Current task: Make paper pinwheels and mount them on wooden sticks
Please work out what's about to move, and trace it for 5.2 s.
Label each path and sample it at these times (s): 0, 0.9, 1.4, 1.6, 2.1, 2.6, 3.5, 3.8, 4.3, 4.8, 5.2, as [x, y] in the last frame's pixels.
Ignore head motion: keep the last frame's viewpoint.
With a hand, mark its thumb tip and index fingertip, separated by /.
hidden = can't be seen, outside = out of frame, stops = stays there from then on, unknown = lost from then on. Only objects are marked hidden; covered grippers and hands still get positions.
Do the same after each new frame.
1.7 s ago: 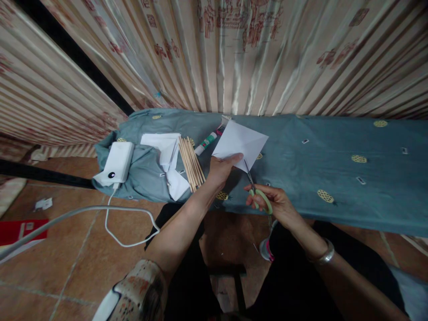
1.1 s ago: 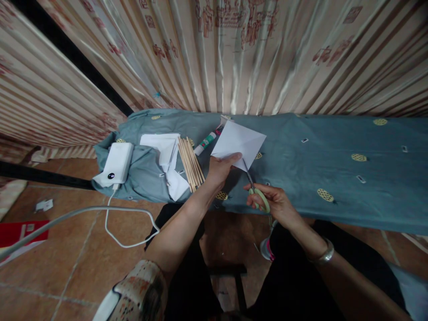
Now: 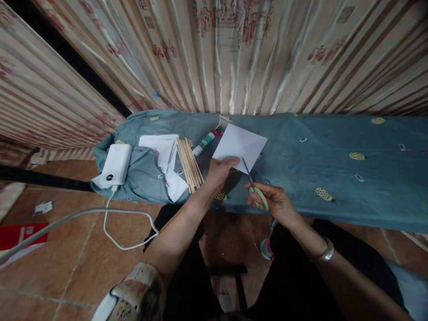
white paper square: [240, 147] [243, 150] [243, 150] [243, 151] [243, 151] [239, 148] [254, 171] [252, 174] [254, 161] [231, 142] [236, 145]
green-handled scissors: [253, 185] [254, 185] [255, 184] [255, 184] [255, 185] [254, 186] [288, 160] [282, 162] [281, 162] [253, 189] [253, 189]
left hand: [241, 159]/[237, 159] [244, 161]/[239, 161] [244, 162]/[239, 160] [245, 162]/[239, 161] [245, 162]/[240, 161] [241, 159]/[236, 157] [249, 179]/[247, 172] [249, 178]/[246, 176] [252, 164]/[247, 167] [226, 145]/[223, 147] [232, 149]/[230, 151]
right hand: [249, 194]/[244, 190] [250, 192]/[243, 188] [250, 192]/[243, 189] [250, 192]/[243, 189] [249, 192]/[244, 189] [250, 193]/[245, 191] [274, 169]/[275, 163] [266, 173]/[272, 165] [265, 165]/[272, 164] [250, 197]/[242, 193] [250, 196]/[242, 193]

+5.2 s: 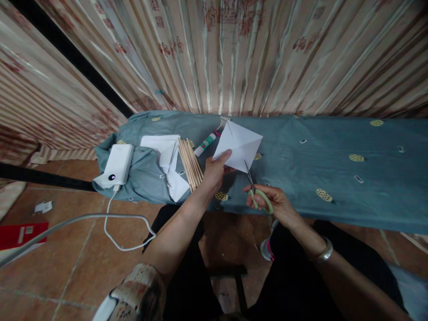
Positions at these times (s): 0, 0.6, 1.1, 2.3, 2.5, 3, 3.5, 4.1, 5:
white paper square: [238, 145] [238, 146] [241, 148] [244, 151] [244, 152] [243, 152] [239, 148] [251, 169] [244, 158]
green-handled scissors: [254, 189] [254, 188] [254, 186] [255, 186] [255, 186] [255, 186] [254, 188] [288, 165] [274, 170]
left hand: [234, 150]/[231, 152] [234, 151]/[232, 153] [237, 153]/[234, 155] [241, 156]/[238, 158] [243, 156]/[238, 159] [241, 156]/[238, 159] [235, 152]/[232, 153] [244, 168]/[243, 166] [247, 167]/[241, 160]
right hand: [251, 196]/[243, 193] [251, 195]/[244, 193] [250, 195]/[244, 191] [250, 193]/[245, 190] [251, 193]/[246, 190] [250, 192]/[247, 192] [251, 194]/[245, 193] [273, 174]/[275, 168] [262, 175]/[263, 172]

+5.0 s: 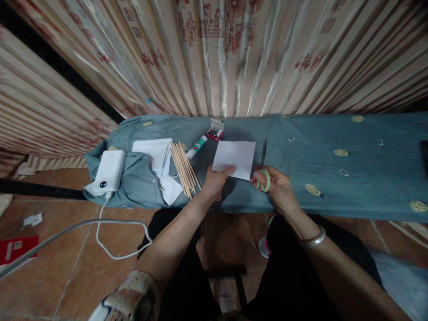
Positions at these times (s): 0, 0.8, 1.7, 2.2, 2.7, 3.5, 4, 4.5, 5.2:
green-handled scissors: [263, 169] [251, 188] [250, 187] [250, 187] [251, 186] [250, 186] [250, 186] [250, 186] [270, 190]
left hand: [237, 168]/[233, 161] [231, 162]/[225, 152] [231, 163]/[224, 151] [233, 165]/[228, 160] [235, 166]/[230, 161] [236, 167]/[230, 162] [236, 168]/[231, 162] [234, 167]/[231, 160] [232, 166]/[228, 160]
right hand: [252, 174]/[254, 172] [246, 196]/[241, 194] [245, 198]/[242, 195] [245, 198]/[242, 193] [245, 197]/[242, 193] [245, 196]/[242, 193] [245, 196]/[242, 192] [244, 198]/[242, 192] [263, 198]/[266, 190]

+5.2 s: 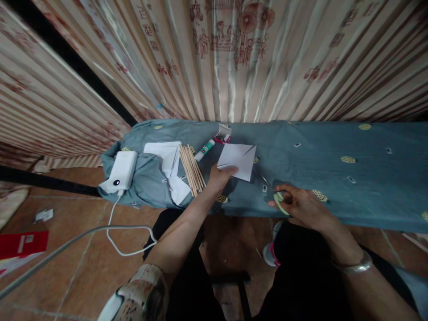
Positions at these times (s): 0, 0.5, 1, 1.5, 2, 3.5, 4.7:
white paper square: [237, 160] [247, 173] stops
green-handled scissors: [276, 193] [298, 178] stops
green and white glue stick: [207, 148] [207, 148] [206, 148] [262, 181] [280, 159] [256, 162] [247, 161]
translucent white glue cap: [199, 156] [199, 156] [217, 169] [248, 192] [229, 176] [210, 160] [210, 160]
left hand: [239, 169]/[235, 163] [239, 172]/[234, 157] [203, 156]/[202, 149] [260, 192]/[262, 193] [240, 178]/[241, 171] [250, 200]/[250, 181] [251, 200]/[250, 181]
right hand: [269, 201]/[272, 194] [295, 182]/[304, 181] [299, 178]/[309, 170] [257, 188]/[251, 182] [277, 161]/[272, 162] [250, 170]/[255, 166] [243, 169]/[248, 164]

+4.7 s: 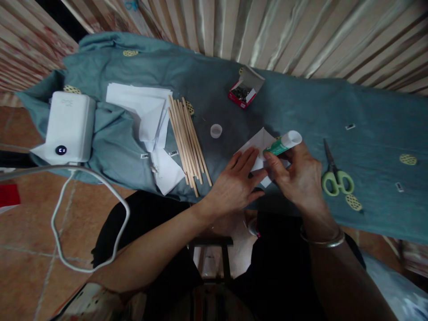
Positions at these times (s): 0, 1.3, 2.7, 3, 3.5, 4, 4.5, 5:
green and white glue stick: [281, 145] [284, 146] [312, 159] [312, 159] [302, 162] [296, 166] [285, 170] [231, 124]
translucent white glue cap: [216, 131] [216, 131] [216, 131] [238, 139] [255, 155] [262, 159] [257, 169] [215, 130]
left hand: [264, 196]/[267, 171] [264, 196]/[268, 170] [213, 134]/[220, 119] [236, 144]/[240, 135] [257, 165]/[260, 151] [262, 167]/[266, 154] [269, 176]/[272, 162] [227, 137]/[224, 119]
right hand: [266, 154]/[274, 146] [268, 155]/[276, 147] [303, 162]/[302, 156] [311, 163]/[312, 161] [303, 168]/[305, 157] [294, 170]/[294, 159] [292, 169]/[283, 175] [286, 179]/[276, 167]

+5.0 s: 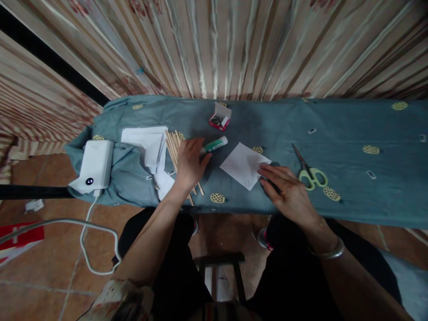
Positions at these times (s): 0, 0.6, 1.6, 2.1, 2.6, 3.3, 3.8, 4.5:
white paper square: [245, 166] [246, 164] [247, 176] [247, 176] [247, 175] [249, 172] [248, 176] [243, 177]
left hand: [212, 155]/[208, 142] [243, 184]/[243, 183] [246, 192]/[250, 190] [244, 191]/[249, 188] [244, 190]/[249, 188] [245, 192]/[249, 189] [239, 186]/[241, 184] [245, 197]/[245, 195]
right hand: [263, 181]/[255, 173] [260, 186]/[254, 174] [254, 186]/[252, 188] [254, 187]/[252, 187] [256, 188]/[248, 183] [252, 193]/[240, 180] [271, 182]/[262, 171] [268, 194]/[253, 185]

